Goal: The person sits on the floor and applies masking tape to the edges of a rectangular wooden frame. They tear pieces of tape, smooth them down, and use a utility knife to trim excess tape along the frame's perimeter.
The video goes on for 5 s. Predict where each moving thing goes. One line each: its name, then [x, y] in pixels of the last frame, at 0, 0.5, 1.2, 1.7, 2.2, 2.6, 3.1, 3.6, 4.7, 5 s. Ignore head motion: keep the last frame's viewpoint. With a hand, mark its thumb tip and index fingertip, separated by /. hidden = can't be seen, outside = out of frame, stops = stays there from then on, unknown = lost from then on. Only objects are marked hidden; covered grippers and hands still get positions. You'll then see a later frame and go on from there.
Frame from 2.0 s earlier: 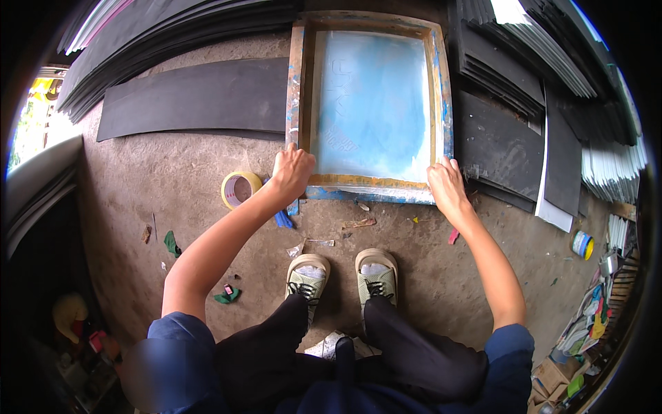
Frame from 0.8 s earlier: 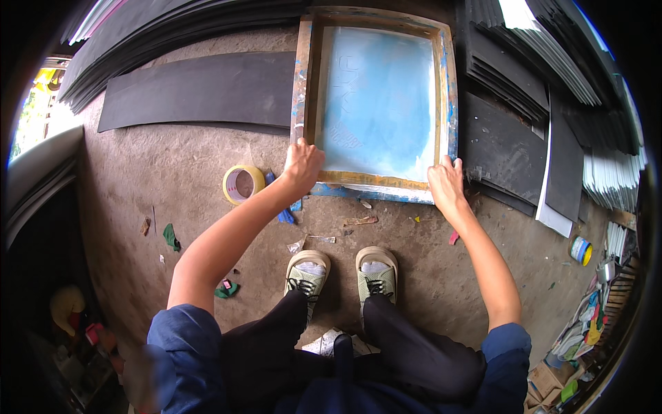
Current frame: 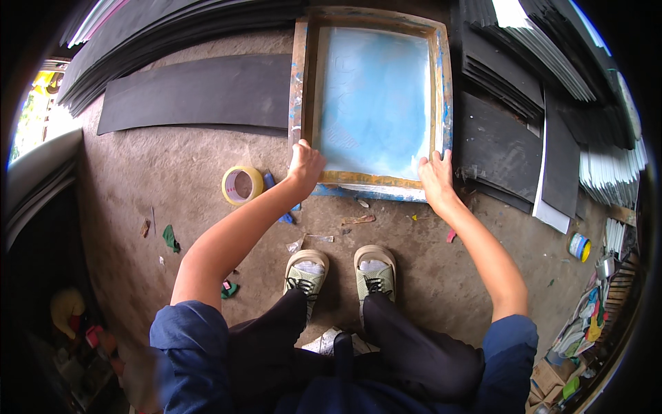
left hand: [306, 172]/[306, 166] [358, 167]/[381, 163] [416, 193]/[427, 195] [421, 186]/[422, 170] [407, 169]/[411, 157] [300, 148]/[282, 137] [304, 141]/[287, 128] [305, 142]/[293, 125] stops
right hand: [431, 176]/[428, 166] [440, 164]/[456, 147] [436, 167]/[450, 152] [436, 166]/[451, 153] [439, 165]/[453, 148] [424, 185]/[422, 156] [402, 182]/[400, 149] [326, 170]/[323, 136] [350, 166]/[353, 164] [335, 182]/[343, 182]

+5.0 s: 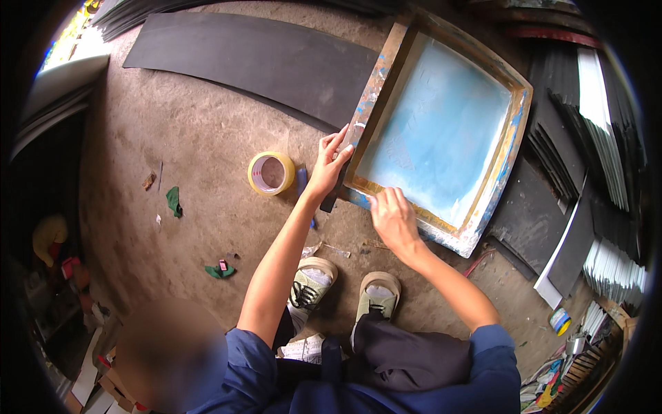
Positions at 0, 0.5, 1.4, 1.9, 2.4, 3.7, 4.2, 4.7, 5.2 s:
roll of clear yellowish tape: [271, 173] [271, 173] [271, 173] [271, 173] [271, 173] [275, 174] [282, 166] [278, 162] [361, 196]
left hand: [353, 149]/[348, 126] [350, 148]/[346, 126] [371, 201]/[377, 178] [355, 206]/[370, 191] [358, 199]/[362, 185] [269, 188]/[271, 164] [265, 202]/[264, 182] [262, 189]/[261, 180] [296, 268]/[307, 233]
right hand: [374, 201]/[380, 203] [350, 192]/[354, 189] [364, 207]/[371, 197] [450, 244]/[451, 233] [451, 244]/[458, 228] [456, 210]/[472, 187] [313, 139]/[293, 127] [306, 132]/[303, 123] [468, 213]/[477, 199]

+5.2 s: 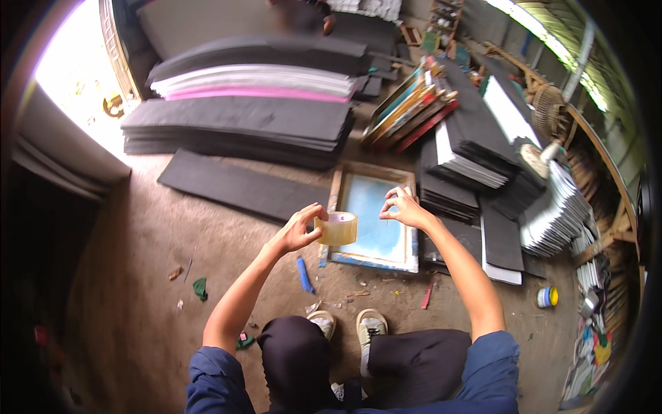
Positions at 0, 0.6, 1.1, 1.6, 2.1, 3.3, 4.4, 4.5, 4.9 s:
roll of clear yellowish tape: [336, 228] [372, 228] [365, 228] [331, 228] [348, 232] [304, 244] [298, 250] [299, 250] [304, 250]
left hand: [322, 231]/[323, 220] [382, 208]/[371, 211] [367, 208]/[356, 214] [346, 214]/[332, 219] [356, 221]/[345, 222] [316, 226]/[303, 234] [309, 230]/[299, 237] [311, 231]/[301, 236] [305, 252]/[297, 246]
right hand: [380, 220]/[382, 216] [425, 234]/[424, 229] [418, 227]/[419, 226] [435, 215]/[441, 207] [455, 218]/[456, 218] [416, 257]/[431, 251] [412, 263]/[422, 258] [413, 263]/[424, 258] [414, 219]/[429, 210]

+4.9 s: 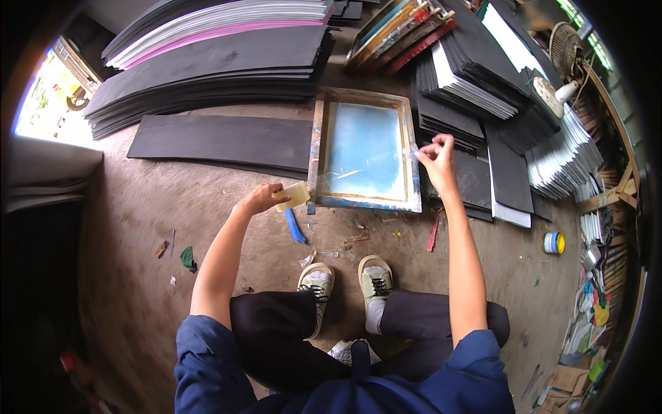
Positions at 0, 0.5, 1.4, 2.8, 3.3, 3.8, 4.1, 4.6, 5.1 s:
roll of clear yellowish tape: [292, 196] [305, 214] [437, 274] [391, 257] [384, 262] [405, 265] [396, 265] [371, 245] [408, 264]
left hand: [291, 200]/[282, 194] [305, 232]/[302, 216] [448, 195]/[452, 150] [422, 191]/[407, 175] [415, 180]/[410, 176] [422, 183]/[414, 178] [419, 181]/[407, 171] [410, 175]/[400, 169] [430, 166]/[431, 141]
right hand: [417, 153]/[434, 142] [377, 146]/[384, 122] [479, 176]/[483, 160] [442, 181]/[432, 173] [443, 192]/[441, 179] [437, 198]/[448, 188] [434, 200]/[446, 189] [441, 181]/[449, 163] [446, 172]/[467, 155]

